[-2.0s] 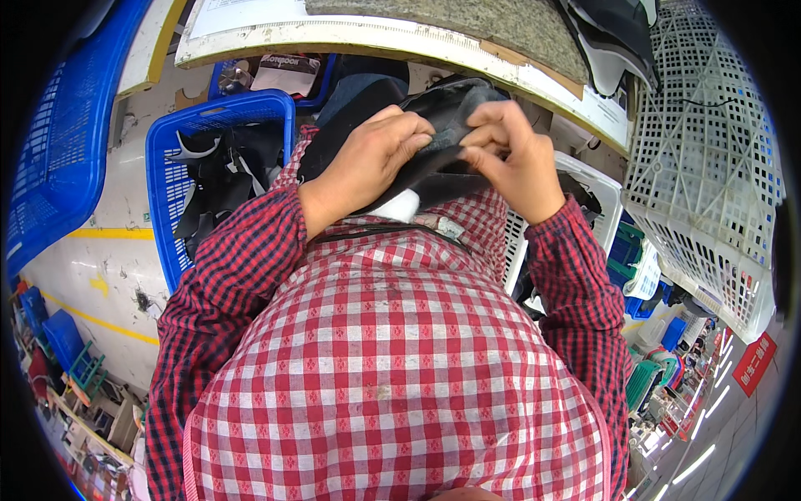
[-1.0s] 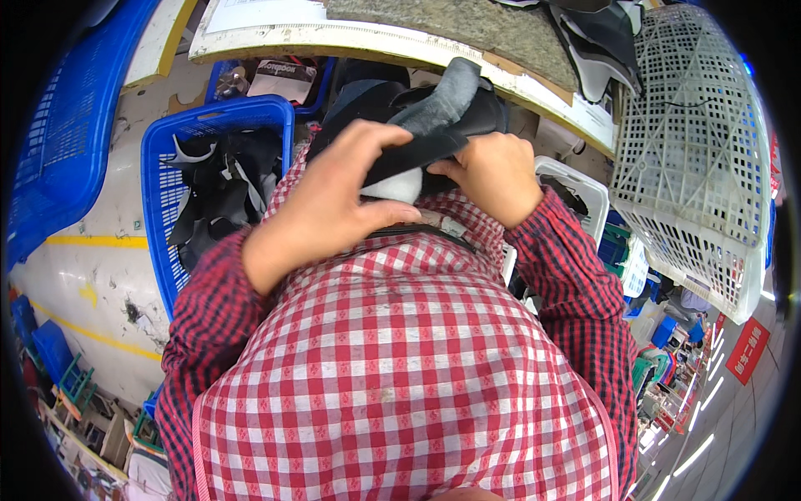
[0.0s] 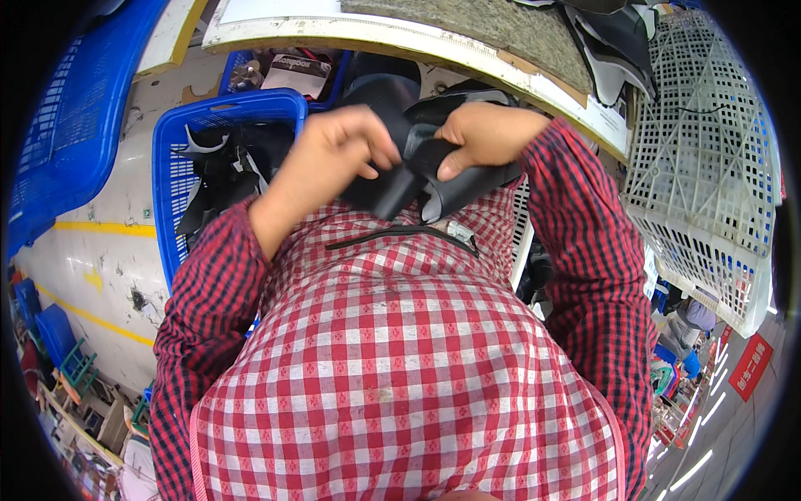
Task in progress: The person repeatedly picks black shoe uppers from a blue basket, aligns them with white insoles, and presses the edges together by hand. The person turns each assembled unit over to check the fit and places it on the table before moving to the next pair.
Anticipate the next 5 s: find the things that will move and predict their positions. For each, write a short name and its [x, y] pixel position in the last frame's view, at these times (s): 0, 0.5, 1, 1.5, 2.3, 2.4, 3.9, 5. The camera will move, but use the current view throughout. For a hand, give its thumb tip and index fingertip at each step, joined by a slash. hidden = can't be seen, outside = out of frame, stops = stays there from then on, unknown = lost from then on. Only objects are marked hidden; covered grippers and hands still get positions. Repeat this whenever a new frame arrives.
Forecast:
black leather shoe upper: [423, 160] [414, 160] [403, 162] [404, 161] [409, 160] [409, 160] [436, 163] [431, 157]
left hand: [375, 148]/[395, 145] [406, 147]/[414, 146] [395, 139]/[406, 136] [396, 136]/[400, 130] [397, 139]/[401, 135] [398, 139]/[401, 136] [440, 170]/[443, 161] [447, 120]/[452, 117]
right hand: [447, 180]/[440, 160] [448, 178]/[449, 164] [434, 154]/[444, 133] [427, 161]/[436, 137] [433, 150]/[442, 125] [433, 150]/[442, 125] [468, 158]/[480, 123] [471, 147]/[491, 134]

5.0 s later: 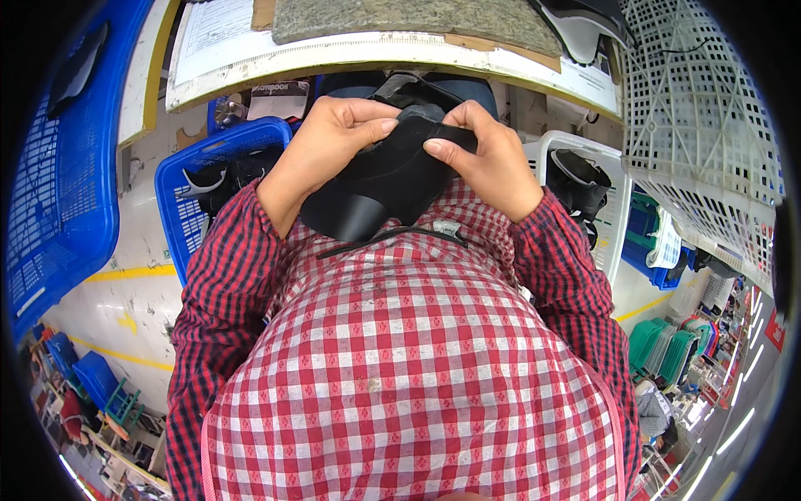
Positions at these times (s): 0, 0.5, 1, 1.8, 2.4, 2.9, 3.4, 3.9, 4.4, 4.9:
black leather shoe upper: [392, 165] [387, 170] [371, 165] [373, 161] [381, 106] [339, 128] [205, 49] [263, 38] hidden hidden
left hand: [397, 126]/[406, 120] [389, 132]/[403, 124] [400, 121]/[402, 125] [405, 168]/[405, 153] outside outside [217, 103]/[178, 92] [207, 103]/[202, 84] unknown
right hand: [429, 146]/[450, 127] [428, 145]/[438, 123] [411, 145]/[426, 128] [405, 183]/[406, 149] [453, 136]/[460, 121] [407, 127]/[411, 108] [237, 62]/[228, 44] [281, 52]/[280, 28] [316, 102]/[305, 93] [331, 103]/[320, 99]

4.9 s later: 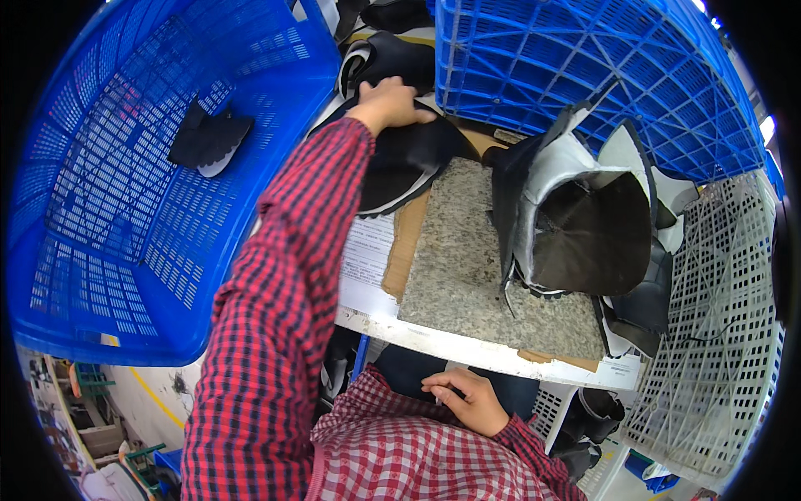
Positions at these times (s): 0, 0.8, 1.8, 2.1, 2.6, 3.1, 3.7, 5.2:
black leather shoe upper: [403, 153] [462, 298] [418, 337] [446, 314] [510, 405] [490, 353] [485, 370] [450, 383]
left hand: [426, 117]/[406, 97] [397, 371]/[407, 354] [352, 402]/[357, 406] [396, 420]/[412, 420] [420, 423]/[444, 428] [437, 403]/[458, 408] [416, 400]/[430, 396] [407, 431]/[415, 436]
right hand: [435, 391]/[428, 383] [483, 397]/[478, 382] [574, 321]/[554, 307] [510, 376]/[449, 365] [645, 400]/[646, 378] [508, 358]/[530, 359] [524, 360]/[518, 350] [485, 451]/[469, 438]

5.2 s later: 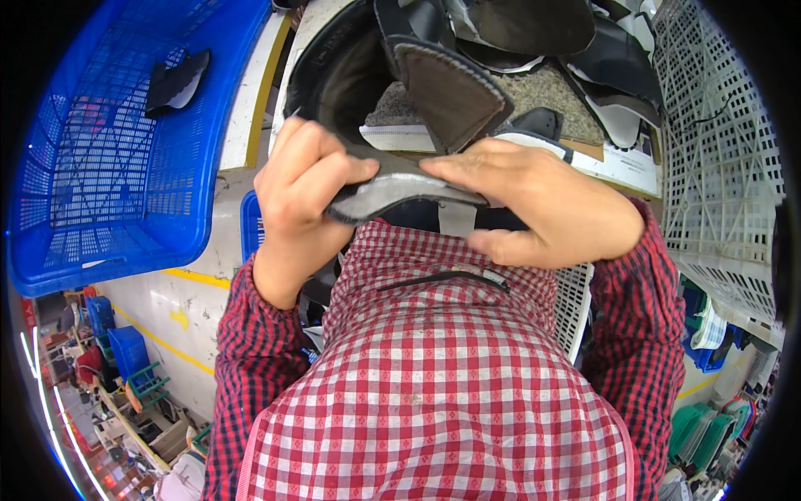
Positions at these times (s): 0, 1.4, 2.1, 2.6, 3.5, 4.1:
black leather shoe upper: [400, 125] [383, 39] [382, 71] [375, 87] [461, 226] [463, 209]
left hand: [366, 185]/[364, 167] [373, 148]/[381, 132] [366, 117]/[361, 104] [348, 120]/[378, 112] [432, 267]/[438, 246] [444, 245]/[451, 236]
right hand: [469, 198]/[433, 166] [455, 37]/[444, 41] [432, 87]/[425, 85] [427, 101]/[419, 96] [486, 273]/[493, 274] [468, 250]/[478, 242]

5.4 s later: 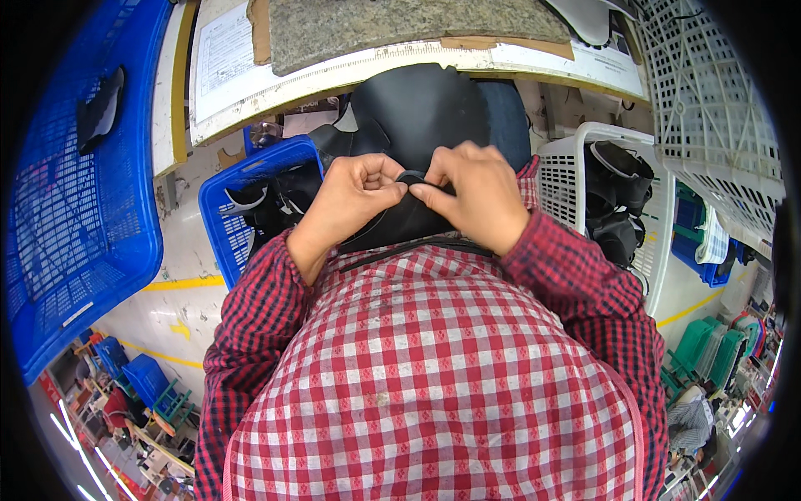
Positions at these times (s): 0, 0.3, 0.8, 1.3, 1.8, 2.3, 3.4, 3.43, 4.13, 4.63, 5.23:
black leather shoe upper: [411, 153] [409, 147] [356, 195] [366, 196] [362, 199] [353, 204] [335, 214] [335, 212] [373, 203] [365, 200] [323, 221]
left hand: [401, 192]/[403, 188] [372, 173]/[375, 164] [303, 189]/[324, 172] [309, 197]/[335, 184] [307, 197]/[334, 187] [321, 208]/[302, 174] [310, 204]/[302, 201] [311, 205]/[302, 203] [340, 183]/[322, 187] [347, 190]/[347, 178] [341, 219]/[318, 187]
right hand: [424, 192]/[443, 178] [394, 179]/[390, 142] [395, 205]/[393, 185] [379, 221]/[382, 199] [361, 229]/[362, 208] [360, 217]/[368, 184] [330, 216]/[346, 192] [330, 216]/[347, 193] [357, 198]/[389, 186] [359, 189]/[395, 192] [305, 188]/[353, 196]

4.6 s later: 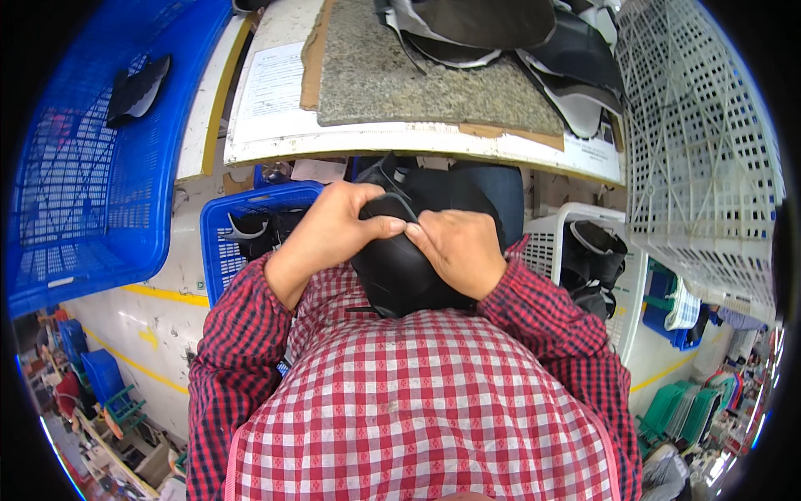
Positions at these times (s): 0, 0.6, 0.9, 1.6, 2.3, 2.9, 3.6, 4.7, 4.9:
black leather shoe upper: [411, 240] [391, 248] [396, 244] [417, 241] [426, 246] [409, 244] [413, 239] [421, 242] [422, 242]
left hand: [400, 230]/[399, 221] [403, 249]/[389, 222] [409, 247]/[394, 231] [407, 231]/[395, 229] [399, 216]/[398, 209] [389, 243]/[390, 221] [390, 235]/[386, 214] [409, 256]/[385, 240] [405, 260]/[383, 249]
right hand: [408, 231]/[432, 239] [392, 220]/[419, 234] [410, 223]/[423, 234] [412, 187]/[417, 204] [398, 247]/[422, 240] [407, 236]/[410, 224] [412, 236]/[438, 228] [401, 217]/[399, 237] [407, 213]/[408, 227]

